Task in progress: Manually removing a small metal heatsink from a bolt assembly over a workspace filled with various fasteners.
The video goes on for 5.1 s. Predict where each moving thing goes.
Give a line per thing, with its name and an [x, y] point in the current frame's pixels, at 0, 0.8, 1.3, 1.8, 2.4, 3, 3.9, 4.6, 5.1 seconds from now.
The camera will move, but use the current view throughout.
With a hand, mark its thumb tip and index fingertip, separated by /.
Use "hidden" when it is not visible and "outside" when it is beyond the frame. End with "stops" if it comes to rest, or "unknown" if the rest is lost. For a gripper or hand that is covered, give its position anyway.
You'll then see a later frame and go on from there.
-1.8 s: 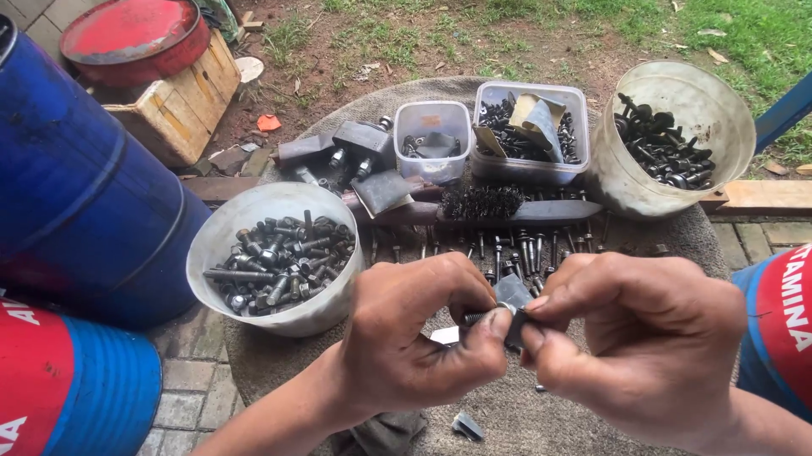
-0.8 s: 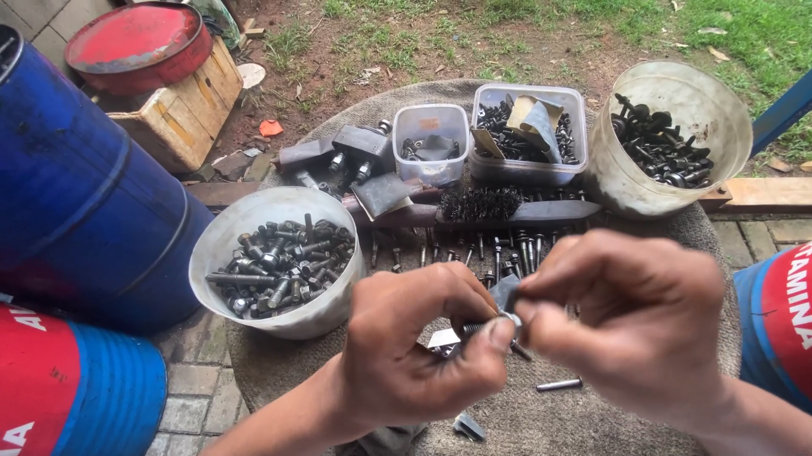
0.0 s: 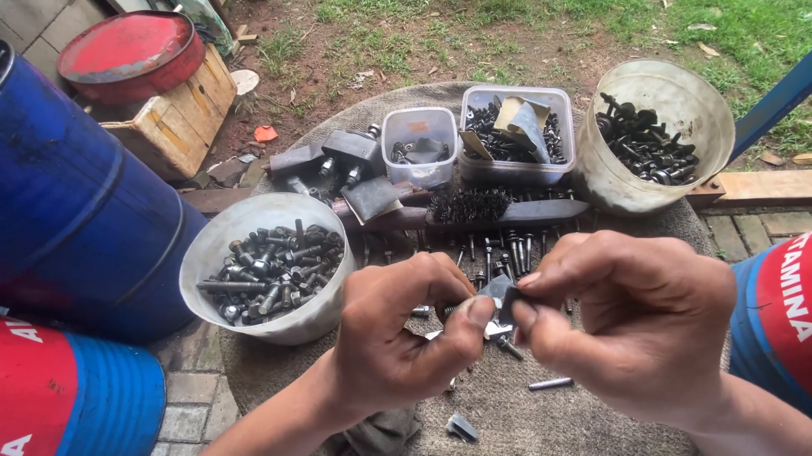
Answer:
silver flange bolt: [467, 308] [476, 303] [474, 309] [472, 309] [471, 311] [476, 294] [476, 293] [514, 256] [527, 248]
small dark sandpaper piece: [509, 304] [508, 306] [506, 308] [508, 305] [507, 303] [507, 280] [516, 277] hidden hidden
left hand: [484, 303]/[465, 313] [487, 301]/[470, 317] [483, 304]/[464, 331] [486, 303]/[464, 326] [483, 306]/[464, 329] [492, 312]/[480, 290] [484, 301]/[465, 293] unknown
right hand: [508, 307]/[533, 287] [509, 306]/[527, 291] [506, 303]/[522, 294] [506, 301]/[526, 292] [506, 304]/[519, 299] [516, 286]/[517, 257] [510, 298]/[495, 250] [531, 262]/[531, 231] [546, 251]/[546, 219]

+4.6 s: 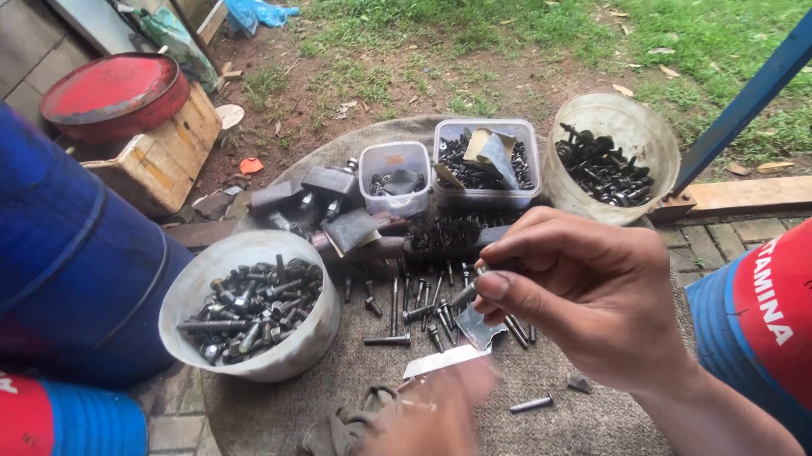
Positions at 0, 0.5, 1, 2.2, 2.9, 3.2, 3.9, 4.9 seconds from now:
silver flange bolt: [469, 290] [480, 282] [473, 276] [439, 287] [456, 314] [457, 316] [461, 327] [450, 312]
small dark sandpaper piece: hidden hidden hidden [486, 294] [487, 315] [487, 317] [495, 327] [486, 321]
right hand: [485, 295]/[484, 265] [496, 285]/[496, 254] [496, 281]/[497, 251] [489, 316]/[494, 273] [488, 323]/[497, 302] [492, 319]/[502, 299] [497, 328]/[513, 306] [496, 326]/[503, 295]

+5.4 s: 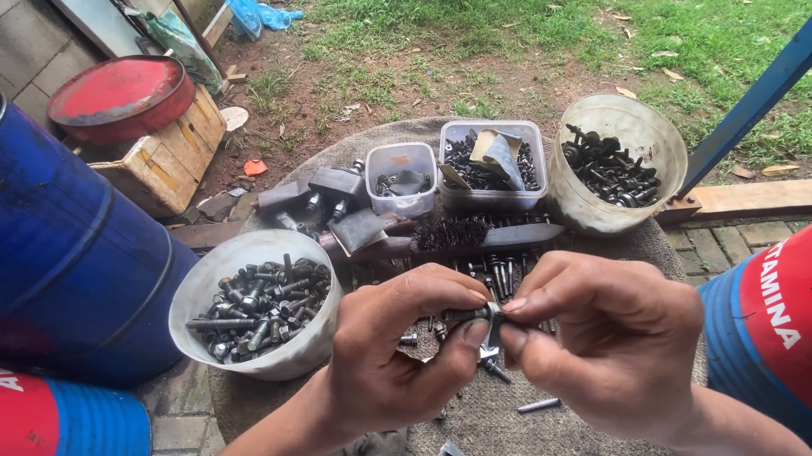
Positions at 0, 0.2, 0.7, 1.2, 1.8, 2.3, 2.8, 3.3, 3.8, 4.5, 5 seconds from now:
small dark sandpaper piece: [500, 322] [501, 321] [505, 316] [504, 321] [504, 341] [514, 323] [511, 320] [508, 325] [531, 292] [504, 322] [509, 327]
left hand: [481, 324]/[480, 301] [480, 323]/[479, 300] [483, 324]/[480, 305] [484, 328]/[483, 309] [488, 331]/[482, 312] [477, 325]/[471, 304] [485, 330]/[475, 312] [489, 335]/[472, 320] [484, 331]/[474, 316] [477, 321]/[463, 322] [488, 328]/[469, 331]
right hand: [498, 328]/[517, 311] [499, 329]/[518, 313] [508, 318]/[526, 309] [506, 327]/[524, 323] [507, 335]/[521, 333] [518, 333]/[530, 301] [510, 325]/[533, 313] [513, 322]/[535, 317] [535, 293]/[556, 276] [506, 325]/[524, 307] [509, 325]/[532, 313]

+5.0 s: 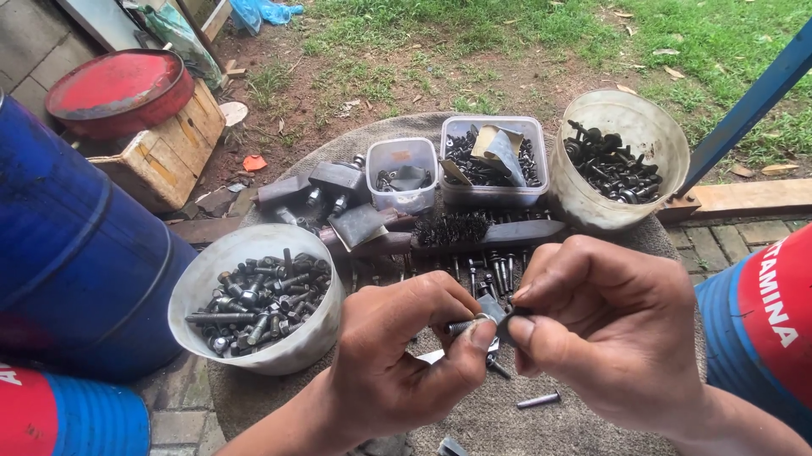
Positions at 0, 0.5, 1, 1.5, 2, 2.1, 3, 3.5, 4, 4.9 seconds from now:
silver flange bolt: [469, 326] [470, 326] [464, 334] [461, 332] [464, 334] [464, 336] [466, 336] [465, 332] [457, 329] [450, 327]
small dark sandpaper piece: [510, 324] [517, 313] [507, 324] [505, 330] [506, 331] [503, 342] [506, 332] [506, 332] [502, 334] [506, 342]
left hand: [489, 325]/[469, 328] [485, 325]/[466, 330] [483, 328]/[460, 345] [481, 325]/[453, 341] [486, 326]/[461, 342] [488, 328]/[464, 344] [490, 332]/[461, 348] [486, 324]/[462, 340] [479, 318]/[451, 343] [478, 313]/[450, 350]
right hand: [510, 322]/[533, 310] [519, 313]/[541, 298] [506, 327]/[525, 314] [505, 329]/[530, 318] [504, 333]/[531, 324] [504, 334]/[530, 325] [506, 326]/[532, 318] [507, 328]/[524, 315] [501, 337]/[525, 321] [510, 338]/[533, 325]

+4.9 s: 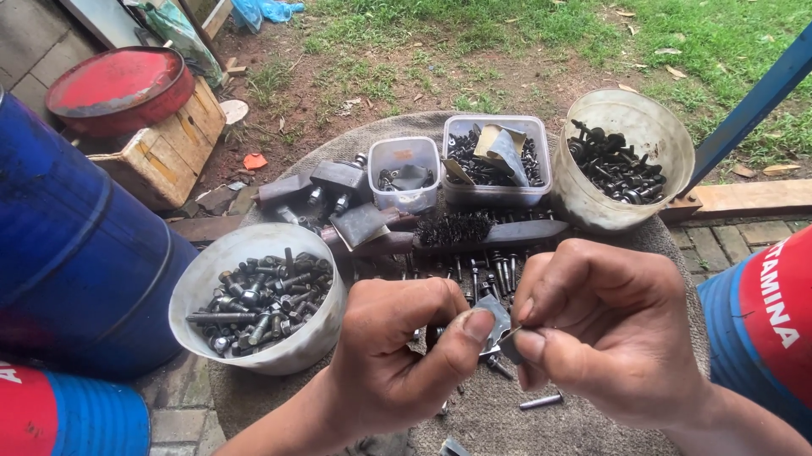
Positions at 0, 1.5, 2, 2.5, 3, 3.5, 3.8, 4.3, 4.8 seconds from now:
silver flange bolt: [454, 329] hidden hidden hidden [474, 325] [484, 315] [494, 307] [486, 289] [460, 258]
small dark sandpaper piece: [510, 345] [505, 342] [492, 321] [496, 340] [497, 312] [509, 316] [524, 313] [533, 293] hidden
left hand: [482, 316]/[453, 353] [474, 306]/[423, 354] [469, 295]/[417, 351] [477, 295]/[444, 357] [469, 287]/[440, 366] [468, 286]/[465, 327] [488, 319]/[487, 300] [493, 301]/[483, 286] [458, 271]/[462, 253]
right hand: [515, 341]/[538, 327] [498, 335]/[524, 331] [502, 317]/[499, 311] [501, 339]/[498, 331] [508, 307]/[503, 303] [481, 321]/[493, 296] [489, 317]/[510, 290] [536, 299]/[546, 263] [455, 318]/[455, 314]

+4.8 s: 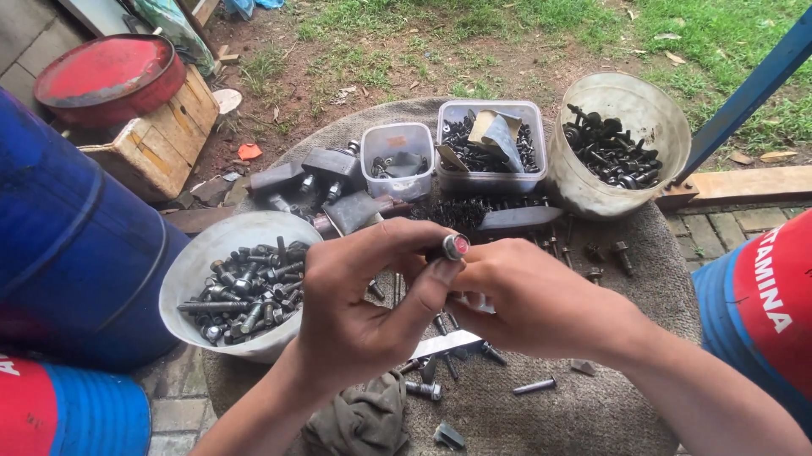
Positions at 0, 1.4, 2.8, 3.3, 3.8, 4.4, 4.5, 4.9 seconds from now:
silver flange bolt: [450, 248] [410, 231] [440, 252] [448, 255] [450, 273] [444, 299] [443, 308] [442, 312]
flat steel blade: [444, 342] [480, 298] [508, 306] [513, 309] [512, 315] [497, 317] [497, 322] [493, 323]
left hand: [449, 262]/[453, 243] [421, 237]/[394, 227] [438, 263]/[428, 263] [447, 270]/[437, 257] [448, 290]/[442, 258] [422, 311]/[445, 286] [421, 313]/[440, 294] [422, 306]/[425, 312]
right hand: [449, 309]/[448, 304] [486, 320]/[469, 253] [494, 295]/[488, 258] [500, 303]/[498, 262] [504, 316]/[502, 271] [496, 334]/[493, 292] [495, 338]/[490, 298] [486, 335]/[485, 301]

